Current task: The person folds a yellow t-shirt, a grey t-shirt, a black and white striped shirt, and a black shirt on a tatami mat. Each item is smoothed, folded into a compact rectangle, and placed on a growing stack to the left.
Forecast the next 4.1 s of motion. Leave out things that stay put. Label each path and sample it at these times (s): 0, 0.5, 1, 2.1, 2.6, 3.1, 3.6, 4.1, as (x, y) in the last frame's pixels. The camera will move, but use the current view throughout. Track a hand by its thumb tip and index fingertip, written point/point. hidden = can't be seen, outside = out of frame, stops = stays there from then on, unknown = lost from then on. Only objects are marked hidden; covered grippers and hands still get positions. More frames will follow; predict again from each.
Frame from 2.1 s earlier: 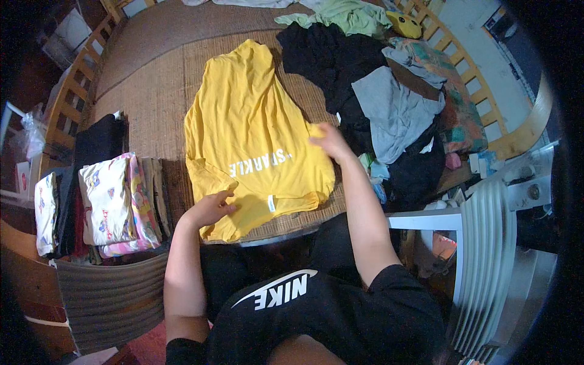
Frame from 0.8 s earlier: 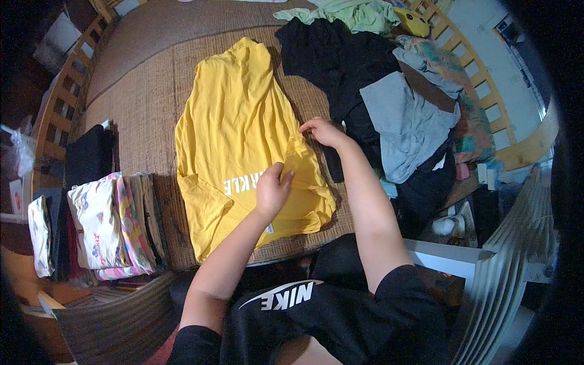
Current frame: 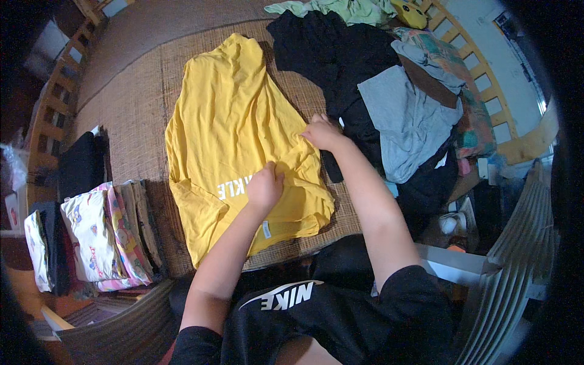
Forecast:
yellow t-shirt: (239, 146) (239, 149) (241, 165) (235, 159) (234, 155) (235, 171) (243, 170) (234, 162)
left hand: (282, 173)/(274, 168) (298, 178)/(295, 151) (193, 249)/(199, 219) (174, 200)/(181, 198) (186, 214)/(172, 207) (175, 211)/(167, 208) (199, 122)/(195, 119) (174, 110)/(188, 98)
right hand: (301, 136)/(309, 135) (314, 189)/(319, 189) (333, 206)/(319, 187) (308, 168)/(300, 173) (304, 180)/(314, 177) (310, 175)/(320, 174) (263, 96)/(265, 84) (261, 93)/(254, 83)

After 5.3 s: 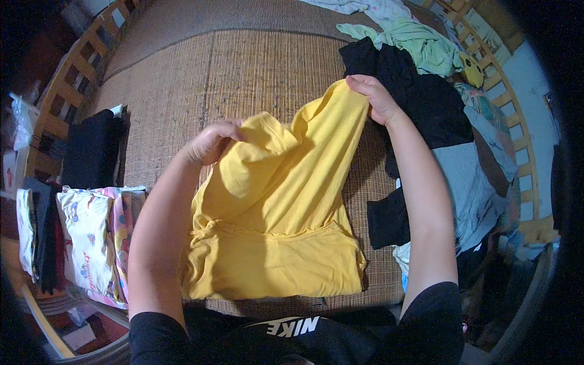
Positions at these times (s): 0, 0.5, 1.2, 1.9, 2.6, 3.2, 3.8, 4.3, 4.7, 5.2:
yellow t-shirt: (278, 201) (269, 190) (267, 202) (263, 196) (264, 199) (263, 195) (268, 197) (266, 191) stops
left hand: (240, 132)/(256, 130) (176, 116)/(169, 108) (170, 142)/(158, 141) (152, 123)/(153, 121) (181, 145)/(179, 123) (189, 114)/(189, 108) (209, 147)/(213, 136) (205, 119)/(200, 104) (193, 149)/(188, 131) (208, 231)/(191, 219)
right hand: (350, 76)/(343, 87) (351, 105)/(366, 104) (371, 125)/(382, 130) (369, 112)/(370, 112) (330, 111)/(336, 102) (315, 102)/(318, 100) (339, 167)/(349, 163) (326, 104)/(331, 87) (331, 152)/(337, 132) (328, 217)/(341, 204)

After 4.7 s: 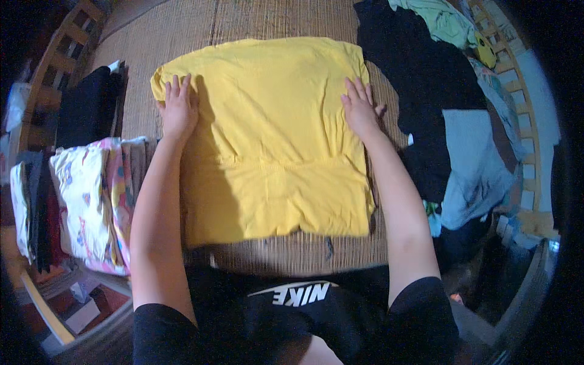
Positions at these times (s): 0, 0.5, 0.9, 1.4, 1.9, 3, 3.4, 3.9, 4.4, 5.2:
yellow t-shirt: (272, 140) (271, 135) (266, 135) (269, 128) (266, 129) (260, 129) (267, 153) (271, 139) (271, 121) (278, 192)
left hand: (196, 95)/(191, 76) (212, 179)/(193, 168) (194, 166)/(189, 158) (195, 149)/(183, 135) (188, 158)/(183, 139) (220, 222)/(217, 175) (188, 209)/(189, 206) (168, 133)/(168, 123) (178, 100)/(161, 92) (197, 201)/(190, 189)
right hand: (342, 101)/(348, 82) (338, 165)/(351, 154) (342, 167)/(352, 156) (351, 135)/(361, 128) (356, 127)/(357, 121) (342, 192)/(345, 168) (375, 197)/(370, 190) (379, 137)/(368, 131) (359, 93)/(354, 97) (368, 185)/(379, 173)

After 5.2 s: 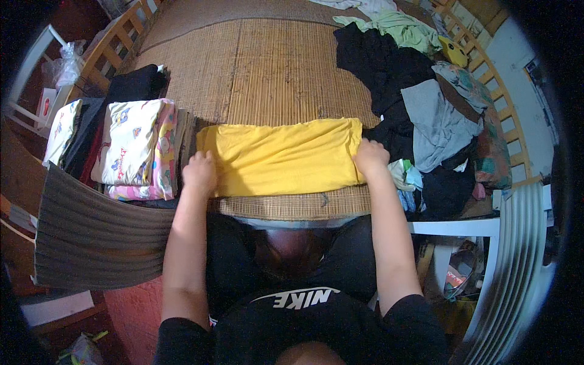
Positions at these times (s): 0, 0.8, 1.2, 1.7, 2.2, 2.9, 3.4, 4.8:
yellow t-shirt: (281, 159) (288, 158) (282, 157) (284, 155) (285, 156) (292, 154) (321, 145) (309, 161)
left hand: (217, 166)/(213, 157) (216, 129)/(214, 127) (222, 154)/(207, 150) (209, 158)/(204, 157) (211, 160)/(204, 165) (216, 146)/(209, 148) (355, 150)/(350, 140) (284, 186)/(282, 177)
right hand: (353, 155)/(361, 147) (344, 141)/(357, 126) (276, 181)/(279, 152) (321, 178)/(325, 147) (316, 177)/(316, 151) (280, 148)/(278, 141) (341, 123)/(335, 118) (335, 155)/(346, 148)

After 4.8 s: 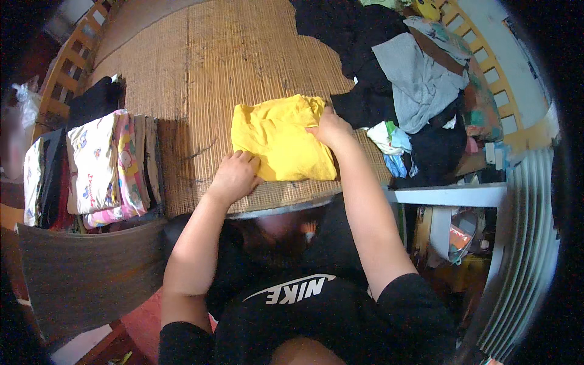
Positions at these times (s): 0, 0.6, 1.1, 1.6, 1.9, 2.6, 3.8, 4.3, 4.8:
left hand: (260, 172)/(256, 162) (242, 130)/(238, 124) (248, 137)/(241, 143) (245, 135)/(243, 134) (247, 150)/(252, 138) (254, 147)/(254, 144) (259, 151)/(251, 145) (273, 133)/(270, 128) (271, 122)/(270, 124)
right hand: (310, 127)/(321, 118) (298, 106)/(300, 104) (288, 147)/(289, 139) (291, 147)/(295, 134) (287, 147)/(290, 138) (289, 146)/(292, 136) (289, 145)/(287, 138) (282, 126)/(287, 122) (284, 119)/(290, 115)

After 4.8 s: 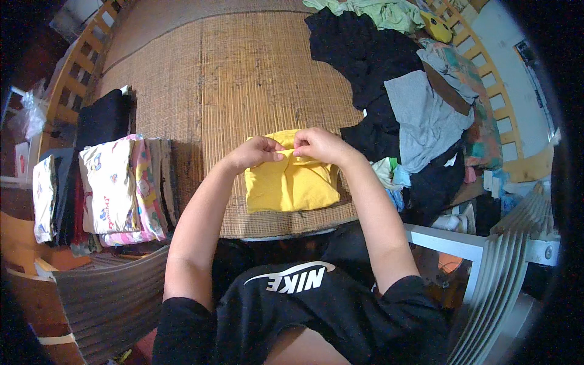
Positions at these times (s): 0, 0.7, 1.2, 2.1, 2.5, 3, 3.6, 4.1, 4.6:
left hand: (283, 156)/(281, 156) (250, 152)/(247, 147) (250, 137)/(249, 142) (267, 144)/(264, 134) (284, 219)/(293, 191) (259, 194)/(266, 180) (239, 146)/(239, 139) (258, 188)/(256, 178) (252, 160)/(247, 159)
right hand: (295, 154)/(301, 150) (316, 137)/(324, 132) (297, 156)/(302, 138) (308, 160)/(315, 135) (317, 141)/(324, 122) (324, 188)/(316, 171) (322, 141)/(316, 141) (290, 196)/(291, 186) (301, 162)/(298, 154)

